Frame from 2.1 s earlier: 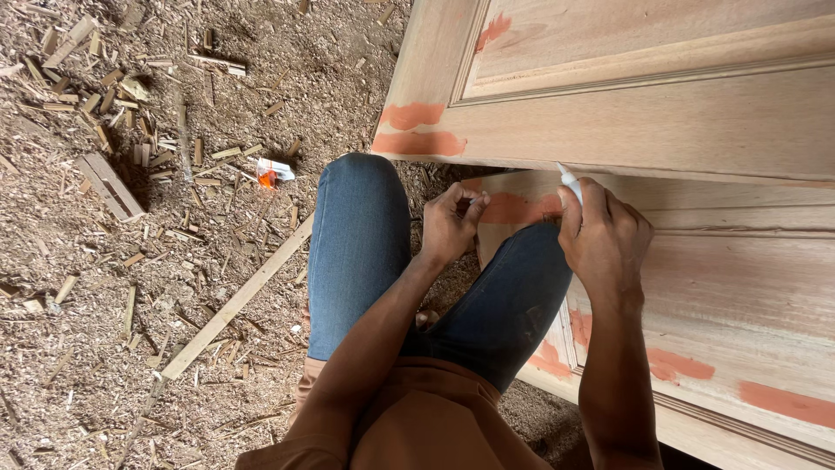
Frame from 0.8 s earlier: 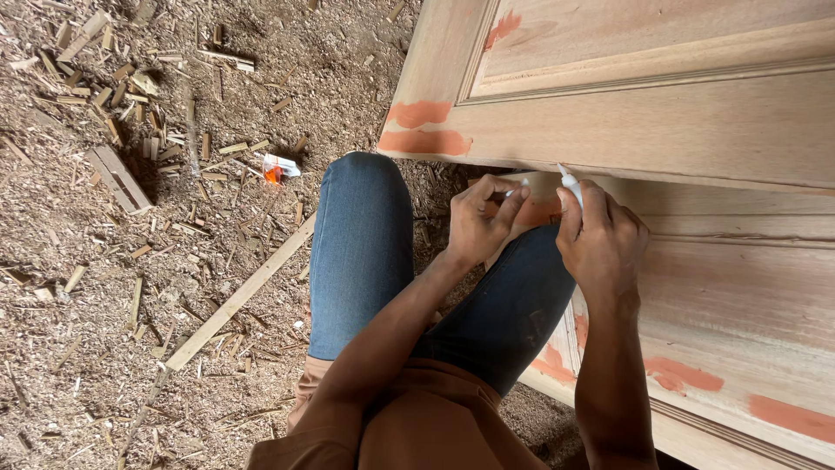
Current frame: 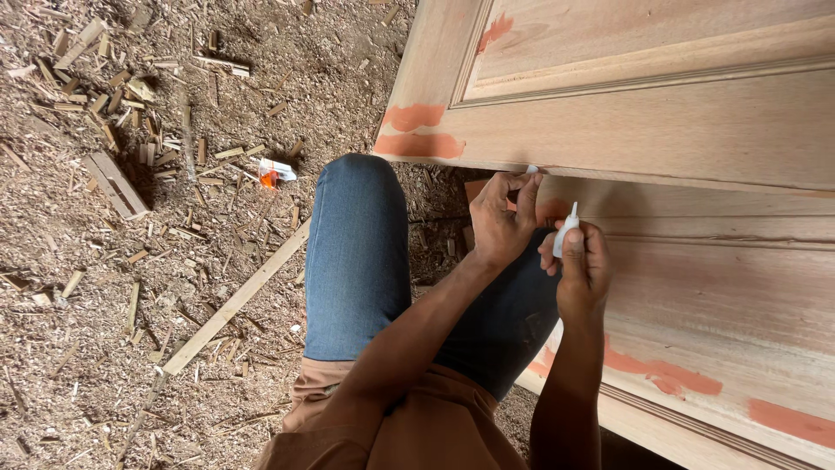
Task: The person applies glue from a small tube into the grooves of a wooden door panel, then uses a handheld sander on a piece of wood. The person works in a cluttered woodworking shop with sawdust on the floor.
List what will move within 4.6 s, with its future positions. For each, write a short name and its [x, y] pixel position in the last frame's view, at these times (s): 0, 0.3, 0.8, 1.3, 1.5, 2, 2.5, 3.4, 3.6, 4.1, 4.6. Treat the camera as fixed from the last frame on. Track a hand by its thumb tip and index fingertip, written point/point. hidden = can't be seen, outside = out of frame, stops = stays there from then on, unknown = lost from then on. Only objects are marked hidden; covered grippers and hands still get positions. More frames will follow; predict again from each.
small white glue tube: [566, 232] [588, 236] [589, 207] [565, 184] [564, 185] [564, 183] [568, 187] [601, 261] [622, 269] hidden hidden
left hand: [538, 178]/[526, 186] [542, 172]/[531, 181] [543, 172]/[532, 185] [539, 174]/[529, 185] [537, 173]/[528, 183] [534, 177]/[529, 179] [529, 182]/[527, 178] [572, 153]/[560, 164] [612, 142]/[598, 147] [624, 213]/[630, 203] unknown
right hand: [577, 231]/[560, 227] [602, 239]/[583, 226] [577, 209]/[592, 201] [562, 185]/[577, 180] [562, 186]/[576, 180] [562, 182]/[575, 180] [561, 188]/[576, 184] [592, 261]/[603, 254] [612, 264]/[622, 255] [614, 317]/[626, 295] unknown

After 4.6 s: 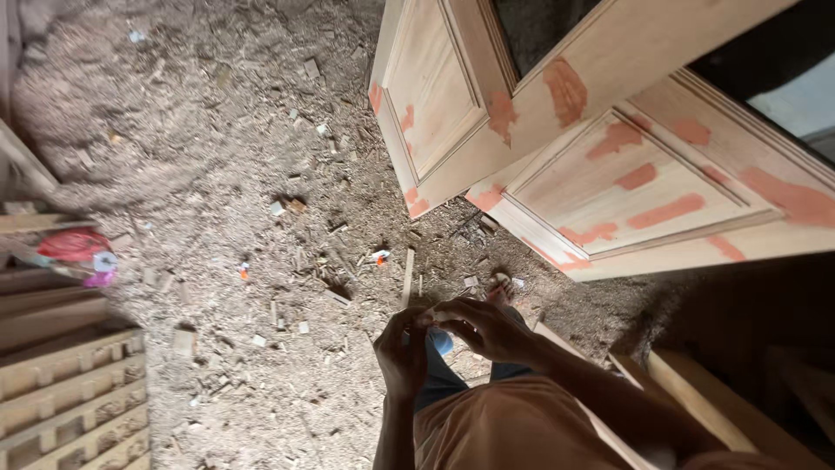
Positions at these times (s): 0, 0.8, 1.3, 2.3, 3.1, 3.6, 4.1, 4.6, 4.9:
small white glue tube: hidden hidden [124, 286] outside outside outside outside outside outside
left hand: [419, 316]/[419, 309] [199, 401]/[190, 415] [114, 288]/[114, 293] outside outside outside outside outside outside
right hand: [443, 327]/[435, 309] [220, 409]/[203, 394] [120, 307]/[83, 253] outside outside outside outside outside outside

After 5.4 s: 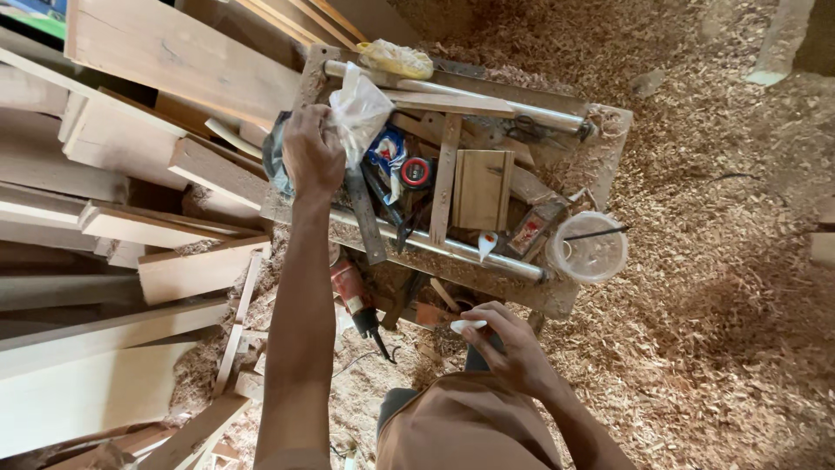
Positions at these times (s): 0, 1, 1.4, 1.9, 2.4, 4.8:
small white glue tube: [467, 325] [466, 329] [490, 329] [417, 343] [285, 421] hidden
white plastic bag: [357, 112] [389, 132] stops
black plastic bag: [277, 150] [312, 142] stops
rectangular wooden block: [481, 189] [481, 189] [327, 196] [270, 398] outside hidden
left hand: [328, 119]/[328, 116] [515, 188]/[478, 120] [285, 211]/[305, 179] [250, 433]/[264, 407] outside outside
right hand: [465, 335]/[462, 320] [464, 339]/[463, 324] [486, 339]/[486, 321] [423, 347]/[415, 334] [285, 423]/[279, 411] unknown

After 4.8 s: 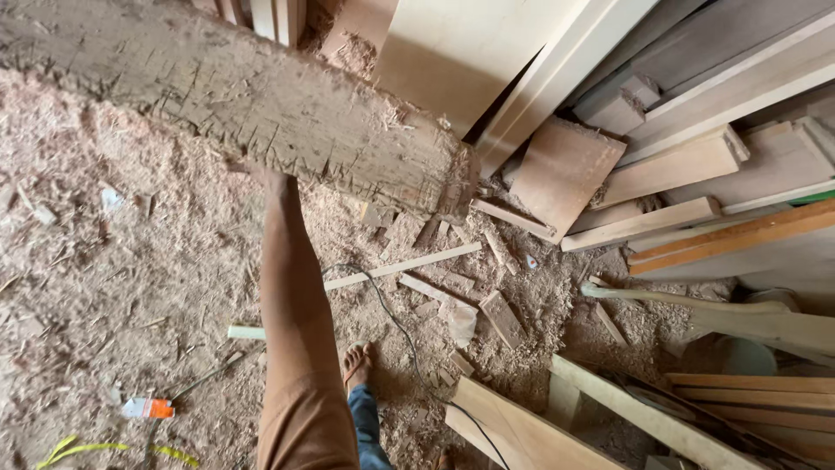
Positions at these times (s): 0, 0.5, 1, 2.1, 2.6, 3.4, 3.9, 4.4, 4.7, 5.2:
left hand: [234, 140]/[218, 144] [300, 126]/[272, 112] [189, 121]/[146, 129] [529, 435]/[510, 421] outside outside outside outside outside outside

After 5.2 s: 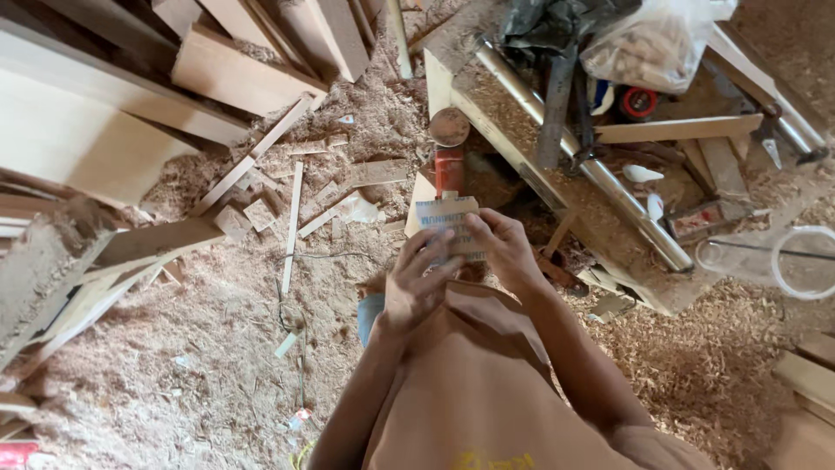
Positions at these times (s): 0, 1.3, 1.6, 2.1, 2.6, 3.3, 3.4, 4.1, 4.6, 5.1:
red handheld disc sander: [449, 170] [358, 267] [320, 317] [234, 395] [181, 454] outside outside outside [232, 459] [248, 440]
left hand: [448, 267]/[457, 259] [378, 262]/[368, 250] [339, 299]/[311, 275] [276, 359]/[249, 332] [237, 419]/[202, 395] [214, 466]/[172, 450] [215, 466]/[172, 452] [227, 453]/[195, 425] [265, 440]/[259, 414] [289, 423]/[276, 402]
right hand: [476, 216]/[460, 218] [378, 214]/[377, 182] [298, 314]/[285, 240] [226, 381]/[228, 338] [187, 442]/[182, 408] outside/[159, 469] outside [190, 442]/[185, 437] [272, 429]/[268, 422] [279, 408]/[282, 404]

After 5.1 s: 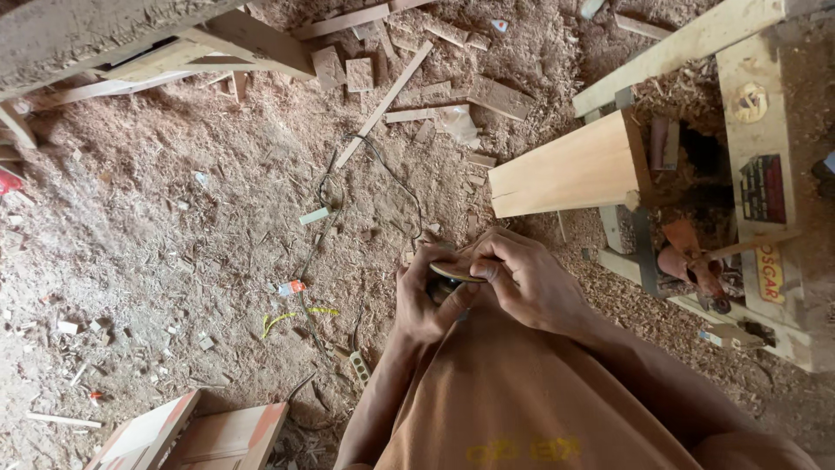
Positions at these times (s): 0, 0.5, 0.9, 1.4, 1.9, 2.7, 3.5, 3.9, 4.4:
red handheld disc sander: [449, 279] [449, 275] [459, 274] [478, 280] [469, 266] [492, 259] [502, 264] stops
left hand: [471, 285]/[454, 258] [472, 282]/[456, 254] [491, 290]/[475, 257] [511, 292]/[491, 266] [488, 287]/[471, 259] [499, 300]/[480, 266] [507, 310]/[493, 268] [512, 305]/[494, 249] [528, 304]/[514, 254]
right hand: [473, 265]/[471, 263] [478, 277]/[473, 270] [486, 277]/[488, 273] [513, 272]/[505, 265] [502, 282]/[493, 266] [519, 289]/[510, 270] [533, 264]/[526, 253] [521, 302]/[519, 286] [540, 299]/[528, 291]

